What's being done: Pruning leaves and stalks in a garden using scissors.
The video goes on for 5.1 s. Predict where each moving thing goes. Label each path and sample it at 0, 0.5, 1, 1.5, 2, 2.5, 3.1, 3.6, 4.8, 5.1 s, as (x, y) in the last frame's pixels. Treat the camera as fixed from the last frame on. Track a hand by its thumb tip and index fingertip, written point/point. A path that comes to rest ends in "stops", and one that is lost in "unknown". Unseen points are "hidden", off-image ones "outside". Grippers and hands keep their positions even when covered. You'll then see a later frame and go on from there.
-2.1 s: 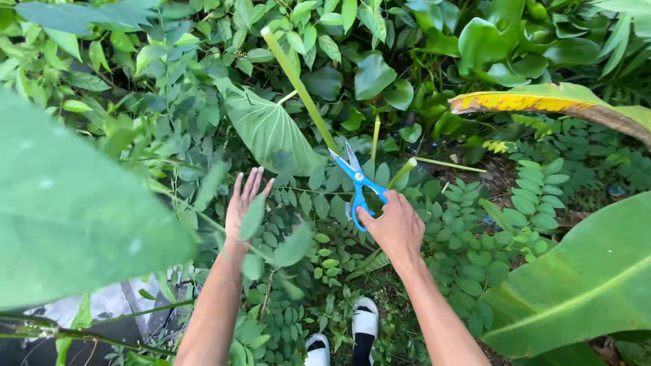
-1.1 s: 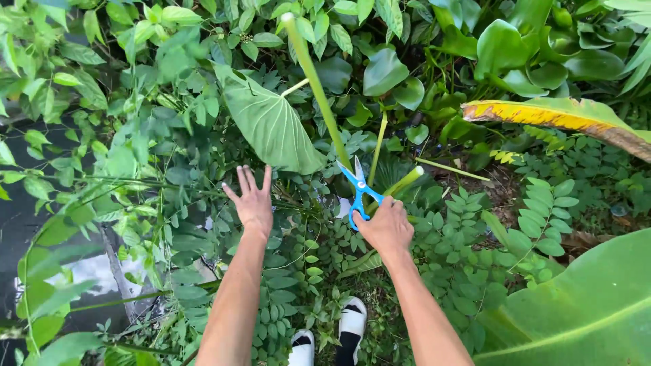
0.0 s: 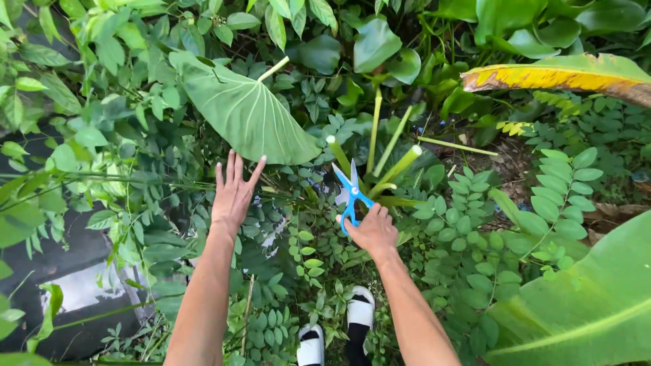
blue scissors: (354, 192) (348, 174) (352, 173) (366, 221) (387, 220) (392, 200) (388, 222) (377, 227) (406, 313) (309, 337)
large veined taro leaf: (249, 114) (249, 114) (263, 89) (272, 100) (279, 102) (270, 96) (267, 92) (265, 94) hidden hidden
left hand: (235, 193)/(262, 158) (259, 171)/(290, 146) (274, 144)/(294, 131) (302, 171)/(314, 155) (325, 173)/(335, 154) (320, 169)/(328, 149) (320, 168)/(326, 149) (317, 168)/(322, 151) (312, 328)/(324, 292) outside/(211, 337)
right hand: (339, 221)/(376, 210) (335, 198)/(368, 189) (346, 193)/(361, 197) (349, 241)/(380, 244) (375, 237)/(391, 246) (371, 210)/(399, 225) (370, 225)/(384, 247) (361, 239)/(388, 250) (396, 361)/(427, 354) outside/(349, 360)

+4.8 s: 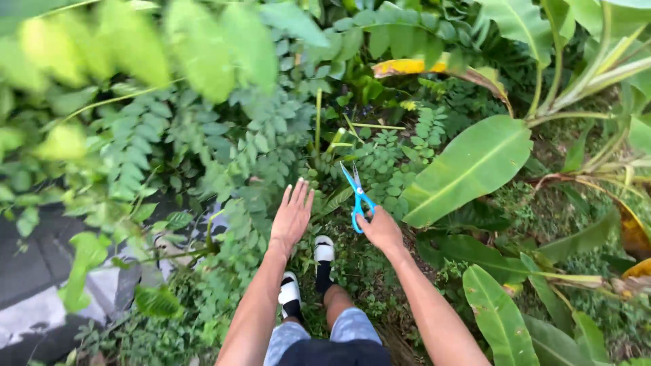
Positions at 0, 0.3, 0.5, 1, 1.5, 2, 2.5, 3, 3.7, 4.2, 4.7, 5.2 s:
blue scissors: (359, 193) (310, 206) (263, 213) (176, 259) (95, 337) (17, 356) (103, 351) (109, 352) (117, 297) (106, 288) (125, 284) (177, 294)
small light green taro leaf: (84, 264) (84, 264) (84, 264) (84, 264) (84, 264) (84, 264) (84, 264) (84, 264) (84, 264) (95, 259) (158, 257) (158, 257)
left hand: (307, 210)/(312, 189) (256, 241)/(251, 216) (227, 263)/(215, 240) (194, 316)/(164, 293) outside outside outside outside (84, 307)/(73, 275) (49, 315)/(56, 296) (37, 314)/outside (128, 327)/(134, 311)
right hand: (357, 216)/(373, 216) (319, 230)/(333, 217) (280, 238)/(291, 217) (214, 264)/(201, 236) (141, 328)/(127, 296) outside/(78, 332) outside/(152, 363) outside/(155, 344) (128, 326)/(150, 291) (117, 306)/(131, 289) (116, 316)/(154, 294) (169, 320)/(203, 306)

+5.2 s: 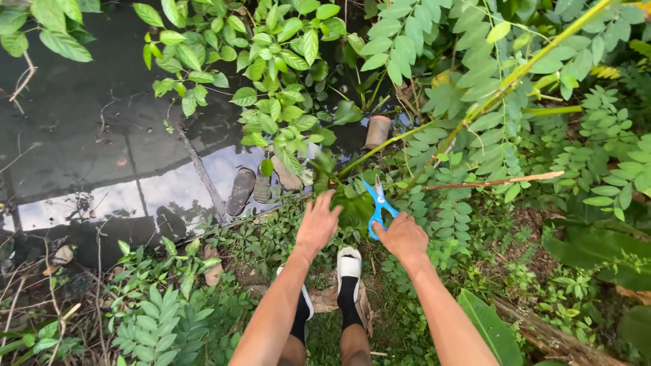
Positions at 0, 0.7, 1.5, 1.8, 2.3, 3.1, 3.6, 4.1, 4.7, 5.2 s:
blue scissors: (380, 201) (371, 217) (345, 199) (345, 194) (328, 173) (351, 199) (355, 191) (363, 160) (372, 163) (354, 212)
small dark green taro leaf: (353, 206) (334, 204) (295, 182) (259, 184) stops
left hand: (333, 220)/(337, 206) (331, 222)/(333, 216) (298, 210)/(300, 190) (291, 208)/(288, 188) (297, 207)/(295, 184) (314, 218)/(318, 199) (309, 215)/(316, 192) (312, 176)/(329, 155) (329, 167)/(347, 146) (310, 202)/(311, 184)
right hand: (374, 224)/(404, 220) (369, 241)/(394, 224) (350, 221)/(365, 214) (343, 219)/(368, 204) (337, 193)/(346, 190) (345, 215)/(363, 216) (345, 205)/(367, 209) (353, 163)/(355, 180) (363, 166)/(362, 174) (344, 219)/(365, 228)

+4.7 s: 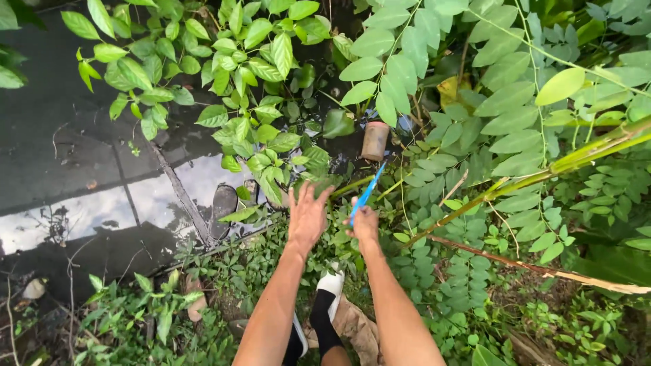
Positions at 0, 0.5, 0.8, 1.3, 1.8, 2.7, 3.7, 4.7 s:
blue scissors: (364, 196) (343, 260) (336, 236) (325, 233) (329, 211) (328, 210) (326, 210) (335, 227)
left hand: (309, 215)/(330, 186) (288, 254)/(290, 230) (296, 253)/(301, 231) (286, 253)/(289, 231) (289, 245)/(292, 223) (288, 232)/(281, 209) (289, 257)/(287, 237) (296, 251)/(296, 232)
right hand: (353, 202)/(352, 208) (330, 274)/(357, 275) (328, 252)/(348, 254) (314, 258)/(348, 245) (315, 225)/(329, 232) (327, 234)/(353, 213) (334, 227)/(340, 224) (325, 236)/(333, 248)

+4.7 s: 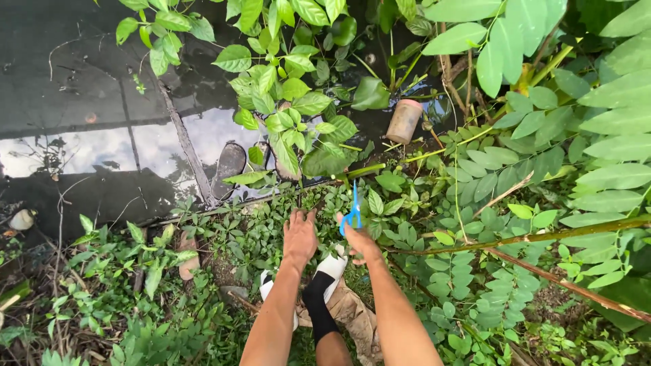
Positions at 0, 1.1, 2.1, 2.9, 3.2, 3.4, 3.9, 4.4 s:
blue scissors: (355, 210) (343, 238) outside outside outside outside outside outside
left hand: (308, 231)/(312, 209) (288, 246)/(293, 217) outside outside outside outside outside outside
right hand: (343, 219)/(348, 233) (340, 254)/(353, 264) outside outside outside outside outside outside

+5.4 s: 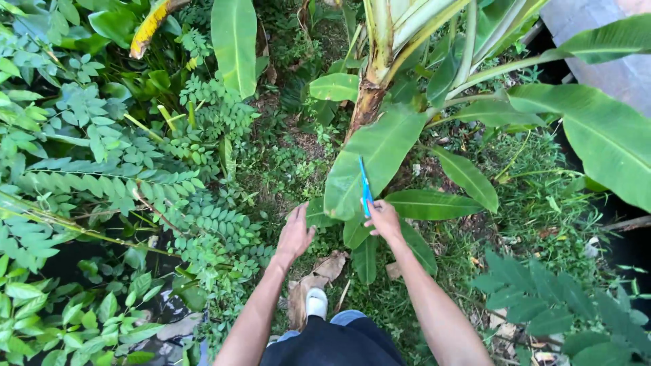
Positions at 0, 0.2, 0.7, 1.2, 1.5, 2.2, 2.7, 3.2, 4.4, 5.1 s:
blue scissors: (366, 190) (383, 191) (404, 184) (338, 154) (321, 139) (353, 179) (381, 72) (386, 38) (380, 37) (315, 72)
dry banana stalk stub: hidden hidden hidden hidden hidden outside outside outside outside (267, 39)
left hand: (312, 227)/(304, 202) (344, 214)/(333, 184) (385, 238)/(391, 217) (287, 190)/(284, 171) (260, 161)/(262, 146) (298, 172)/(303, 162) (347, 37)/(348, 14) (364, 9)/outside (365, 2)/outside (266, 46)/(259, 35)
right hand: (364, 202)/(368, 210) (385, 201)/(389, 211) (403, 197)/(403, 205) (336, 166)/(337, 172) (309, 148)/(314, 159) (344, 182)/(348, 199) (355, 112)/(410, 99) (377, 85)/(429, 48) (377, 86)/(412, 63) (326, 105)/(351, 78)

